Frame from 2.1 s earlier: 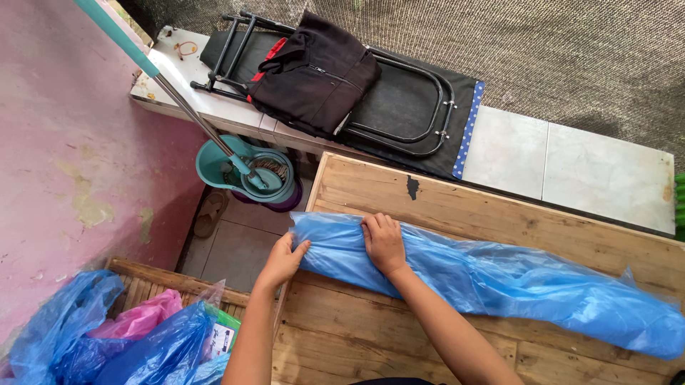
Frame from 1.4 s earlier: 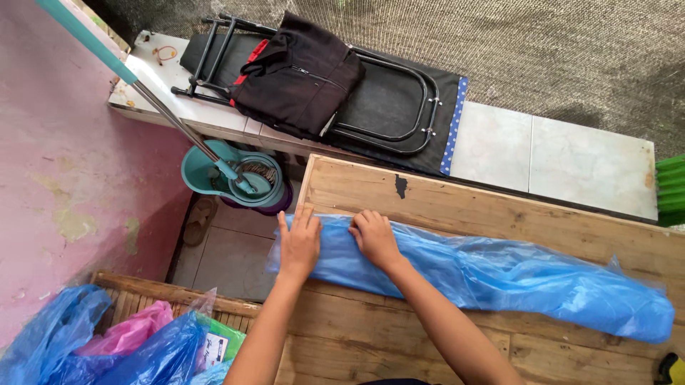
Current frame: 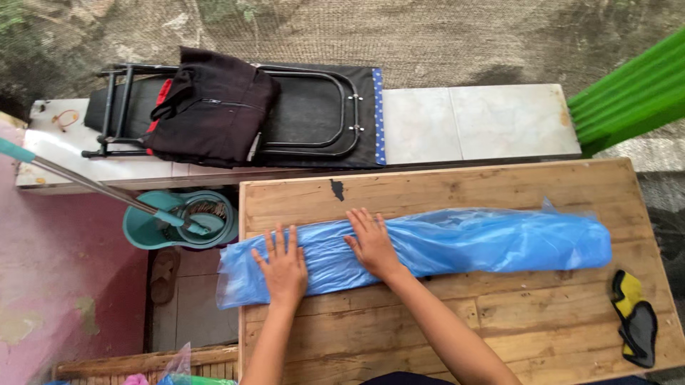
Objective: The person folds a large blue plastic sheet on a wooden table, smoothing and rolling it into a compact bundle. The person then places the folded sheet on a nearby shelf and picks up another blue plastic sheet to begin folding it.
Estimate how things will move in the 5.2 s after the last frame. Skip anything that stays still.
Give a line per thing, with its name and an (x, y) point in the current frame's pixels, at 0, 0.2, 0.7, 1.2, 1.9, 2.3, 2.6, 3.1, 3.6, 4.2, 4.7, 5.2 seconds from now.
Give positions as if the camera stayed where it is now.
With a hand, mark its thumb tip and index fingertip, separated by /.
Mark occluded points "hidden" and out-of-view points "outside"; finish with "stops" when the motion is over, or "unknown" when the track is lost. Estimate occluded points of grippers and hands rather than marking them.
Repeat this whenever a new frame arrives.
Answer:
light blue plastic sheet: (417, 246) (411, 243) (409, 266) (404, 260) (395, 257) (395, 256) (384, 256) (392, 257) (395, 258) (398, 258) (405, 257) (410, 254)
left hand: (302, 248)/(291, 225) (330, 250)/(322, 225) (329, 275)/(317, 249) (350, 265)/(342, 239) (360, 264)/(351, 237) (359, 265)/(351, 238) (404, 252)/(397, 226) (411, 253)/(405, 227) (484, 241)/(481, 213) (492, 240)/(488, 213) (521, 239)/(516, 212) (523, 238)/(516, 210)
right hand: (345, 237)/(349, 211) (379, 236)/(389, 213) (398, 257)/(403, 237) (407, 230)/(412, 226) (384, 251)/(390, 224) (433, 229)/(441, 204) (416, 246)/(418, 220) (458, 226)/(461, 201) (499, 224)/(500, 202) (497, 227)/(499, 204) (532, 219)/(538, 197) (528, 217)/(535, 195)

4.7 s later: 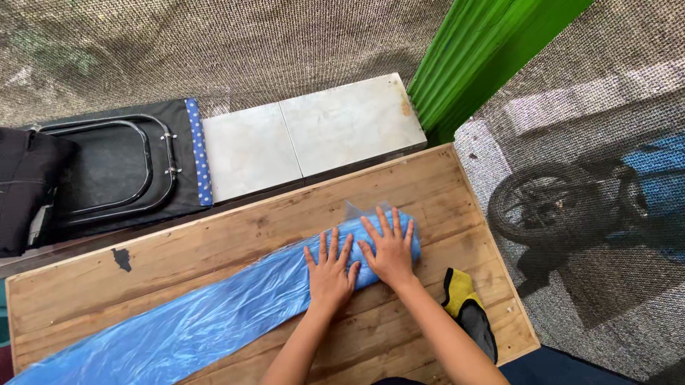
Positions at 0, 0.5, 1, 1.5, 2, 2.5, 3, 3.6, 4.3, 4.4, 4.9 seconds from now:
light blue plastic sheet: (214, 319) (219, 315) (224, 313) (230, 310) (229, 310) (226, 307) (220, 315) (226, 307) (245, 297) (241, 302) (219, 315)
left hand: (359, 262)/(350, 235) (360, 261)/(350, 233) (361, 259)/(351, 231) (376, 251)/(368, 222) (376, 252)/(370, 224) (341, 271)/(332, 243) (278, 286)/(262, 262) (217, 312)/(196, 291) (181, 336)/(170, 314) (161, 345)/(147, 322) outside
right hand: (360, 241)/(363, 218) (359, 239)/(362, 215) (361, 237)/(363, 212) (383, 231)/(388, 207) (378, 233)/(381, 210) (341, 256)/(343, 229) (325, 264)/(325, 238) (244, 316)/(239, 301) (176, 342)/(170, 314) (173, 344)/(169, 314) (120, 379)/(110, 353)

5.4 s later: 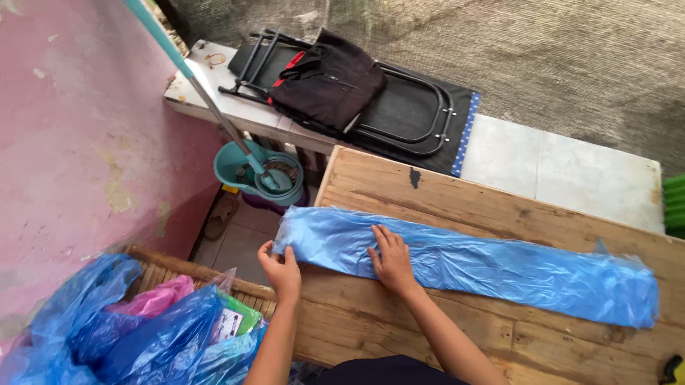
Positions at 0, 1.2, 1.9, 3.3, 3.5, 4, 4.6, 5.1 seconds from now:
light blue plastic sheet: (460, 263) (543, 264) (549, 268) (542, 296) (543, 294) (543, 293) (530, 291) (523, 290)
left hand: (290, 247)/(272, 241) (470, 265)/(472, 241) (467, 260)/(459, 235) (471, 283)/(474, 259) (472, 283)/(474, 258) (486, 282)/(490, 257) (497, 290)/(499, 262) (482, 273)/(487, 248)
right hand: (368, 249)/(374, 225) (591, 288)/(594, 280) (596, 301)/(645, 311) (479, 286)/(486, 263) (480, 286)/(487, 262) (504, 282)/(517, 259) (552, 289)/(568, 271) (578, 289)/(598, 275)

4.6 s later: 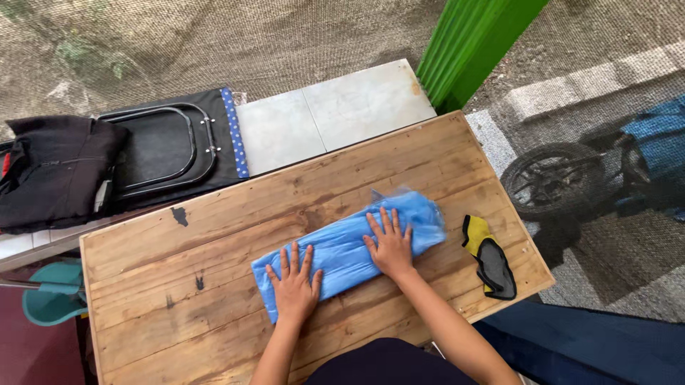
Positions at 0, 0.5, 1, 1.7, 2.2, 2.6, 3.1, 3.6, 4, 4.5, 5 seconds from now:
left hand: (320, 271)/(309, 246) (303, 264)/(294, 241) (290, 268)/(286, 256) (299, 309)/(294, 287) (304, 274)/(294, 252) (302, 275)/(291, 250) (301, 274)/(291, 250) (324, 269)/(313, 245) (322, 270)/(312, 245) (311, 256)/(303, 233) (305, 272)/(302, 271)
right hand: (365, 238)/(369, 214) (390, 220)/(397, 200) (391, 218)/(387, 212) (426, 255)/(415, 240) (317, 263)/(313, 246) (314, 261)/(316, 235) (376, 229)/(384, 206) (358, 251)/(360, 227) (389, 228)/(401, 203) (394, 252)/(396, 236) (382, 242)/(385, 226)

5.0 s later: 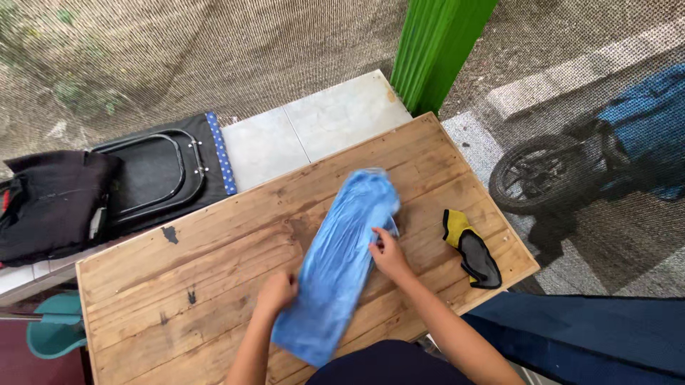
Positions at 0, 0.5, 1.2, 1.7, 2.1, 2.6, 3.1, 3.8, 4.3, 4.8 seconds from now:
light blue plastic sheet: (338, 265) (348, 266) (350, 263) (346, 273) (364, 145) (350, 243) (356, 260) (358, 279) stops
left hand: (298, 282)/(294, 281) (340, 236)/(323, 225) (345, 228)/(329, 215) (348, 224)/(353, 227) (331, 176)/(315, 153) (336, 295)/(328, 267) (331, 319)/(350, 285) (336, 283)/(329, 273) (356, 285)/(347, 259) (352, 274)/(345, 250)
right hand: (370, 245)/(372, 229) (371, 239)/(381, 234) (374, 244)/(385, 228) (392, 231)/(396, 211) (395, 196)/(407, 154) (385, 292)/(377, 268) (395, 304)/(383, 290) (373, 257)/(381, 246) (372, 257)/(380, 234) (352, 266)/(352, 244)

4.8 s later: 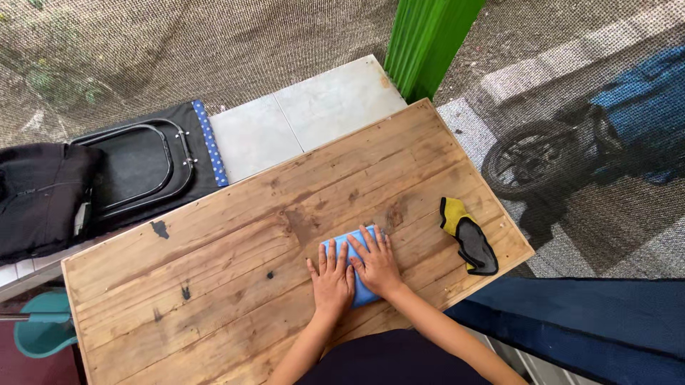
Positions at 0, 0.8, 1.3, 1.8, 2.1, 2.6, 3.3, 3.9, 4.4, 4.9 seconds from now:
light blue plastic sheet: (354, 267) (356, 268) (356, 268) (356, 267) (355, 268) (355, 267) (355, 267) (351, 271) (356, 299) (397, 357)
left hand: (351, 268)/(343, 244) (352, 267)/(343, 243) (352, 268)/(343, 243) (350, 267)/(342, 242) (351, 267)/(341, 242) (351, 266)/(341, 242) (350, 274)/(339, 249) (331, 277)/(322, 262) (318, 297)/(326, 292) (357, 344)/(358, 321)
right hand: (351, 259)/(350, 237) (351, 258)/(349, 236) (352, 256)/(349, 235) (352, 255)/(349, 235) (351, 256)/(348, 234) (351, 255)/(348, 234) (357, 271)/(354, 246) (368, 271)/(380, 259) (375, 305)/(380, 271) (423, 374)/(415, 343)

